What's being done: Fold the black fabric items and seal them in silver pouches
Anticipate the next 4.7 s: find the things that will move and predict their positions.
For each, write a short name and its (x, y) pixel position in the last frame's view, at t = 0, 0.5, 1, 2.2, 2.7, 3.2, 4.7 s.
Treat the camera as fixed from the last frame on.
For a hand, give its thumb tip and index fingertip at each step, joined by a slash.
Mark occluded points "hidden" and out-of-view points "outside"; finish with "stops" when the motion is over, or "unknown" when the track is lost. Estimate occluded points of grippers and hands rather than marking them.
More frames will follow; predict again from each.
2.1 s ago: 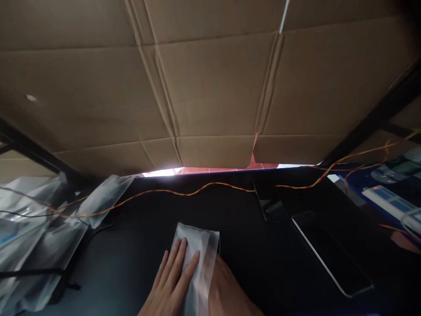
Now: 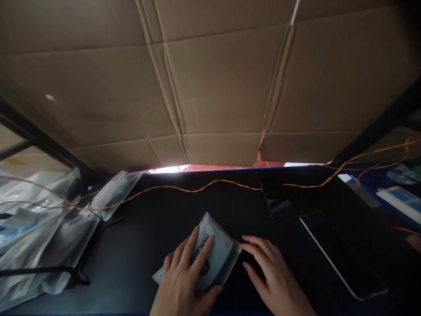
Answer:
frosted silver zip pouch: (201, 259) (161, 256) (116, 252) hidden hidden (206, 251) (194, 251)
right hand: (250, 260)/(239, 245) (250, 257)/(240, 245) (239, 260)/(232, 233) (232, 262)/(228, 233) (232, 262)/(226, 234) (239, 254)/(227, 234) (225, 269)/(214, 248)

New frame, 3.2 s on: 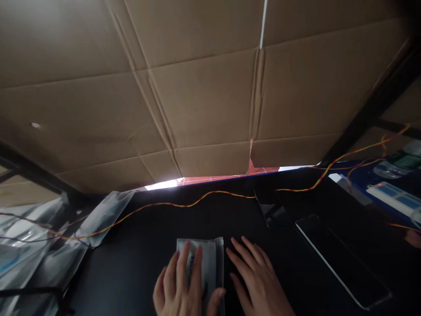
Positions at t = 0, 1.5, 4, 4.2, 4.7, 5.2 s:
frosted silver zip pouch: (200, 274) (187, 275) (101, 290) stops
left hand: (211, 277)/(206, 246) (191, 261)/(195, 236) (183, 295)/(191, 279) (176, 272)/(186, 267) (195, 282)/(200, 270) (189, 294)/(199, 261)
right hand: (238, 271)/(224, 250) (225, 291)/(212, 267) (261, 263)/(261, 237) (272, 249)/(261, 230) (259, 274)/(246, 257) unknown

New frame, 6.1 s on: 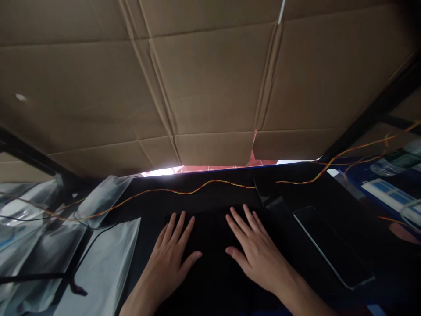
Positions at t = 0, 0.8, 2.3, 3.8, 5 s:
left hand: (197, 249)/(194, 219) (174, 220)/(180, 218) (167, 277)/(176, 282) (172, 280)/(177, 283) (190, 291)/(204, 279)
right hand: (227, 249)/(224, 219) (255, 214)/(248, 206) (248, 259)/(245, 264) (247, 258)/(243, 255) (230, 257)/(222, 260)

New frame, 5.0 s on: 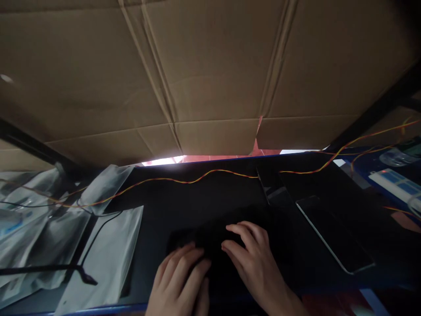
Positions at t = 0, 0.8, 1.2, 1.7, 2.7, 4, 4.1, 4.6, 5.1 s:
frosted silver zip pouch: (107, 256) (107, 256) (107, 256) (107, 256) (107, 256) (122, 250) (141, 255) (176, 249) (185, 252)
black fabric item: (220, 246) (226, 244) (214, 248) (207, 249) (215, 248) (222, 248) (222, 257) (233, 256) (215, 265)
left hand: (192, 275)/(206, 264) (187, 269)/(200, 247) (196, 275)/(203, 242) (187, 263)/(199, 243) (193, 250)/(202, 227) (140, 262)/(140, 265) (161, 264)/(162, 263) (187, 267)/(203, 253) (192, 273)/(204, 277)
right hand: (232, 243)/(223, 246) (282, 221)/(288, 230) (240, 235)/(232, 233) (223, 249)/(209, 233) (239, 247)/(219, 235) (216, 312)/(212, 244) (215, 312)/(211, 257) (255, 263)/(235, 241) (219, 271)/(209, 271)

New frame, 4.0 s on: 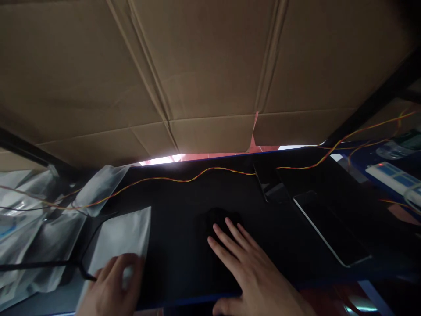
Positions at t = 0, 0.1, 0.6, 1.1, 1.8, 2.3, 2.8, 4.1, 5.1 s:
frosted silver zip pouch: (120, 250) (140, 255) (174, 248) (183, 251) (185, 256) (180, 241) (177, 252) (184, 254) (183, 255)
black fabric item: (220, 246) (221, 255) (231, 254) (213, 263) (207, 265) hidden hidden hidden hidden
left hand: (139, 262)/(139, 264) (159, 263)/(160, 262) (186, 266)/(201, 252) (190, 272)/(202, 275) (181, 272)/(192, 248) (192, 271)/(181, 232) (193, 285)/(175, 231) (205, 300)/(183, 230) (193, 306)/(201, 312)
right hand: (215, 309)/(210, 242) (214, 309)/(209, 256) (253, 260)/(232, 239) (218, 269)/(207, 269) (202, 292)/(175, 259) (186, 257)/(176, 228) (199, 266)/(185, 258) (199, 238)/(189, 217) unknown

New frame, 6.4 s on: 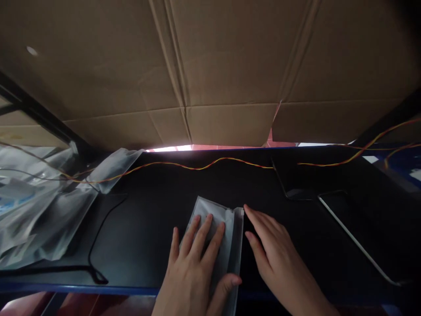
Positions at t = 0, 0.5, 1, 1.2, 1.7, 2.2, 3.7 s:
frosted silver zip pouch: (212, 253) (194, 245) (112, 223) (112, 228) (112, 228) (112, 228) (203, 229)
left hand: (232, 270)/(226, 225) (198, 234)/(207, 212) (132, 229)/(145, 204) (189, 245)/(202, 226) (221, 231)/(219, 202) (221, 230)/(218, 201) (198, 253)/(205, 226)
right hand: (249, 232)/(242, 208) (252, 224)/(244, 211) (252, 227)/(242, 212) (248, 230)/(240, 214) (238, 237)/(239, 207) stops

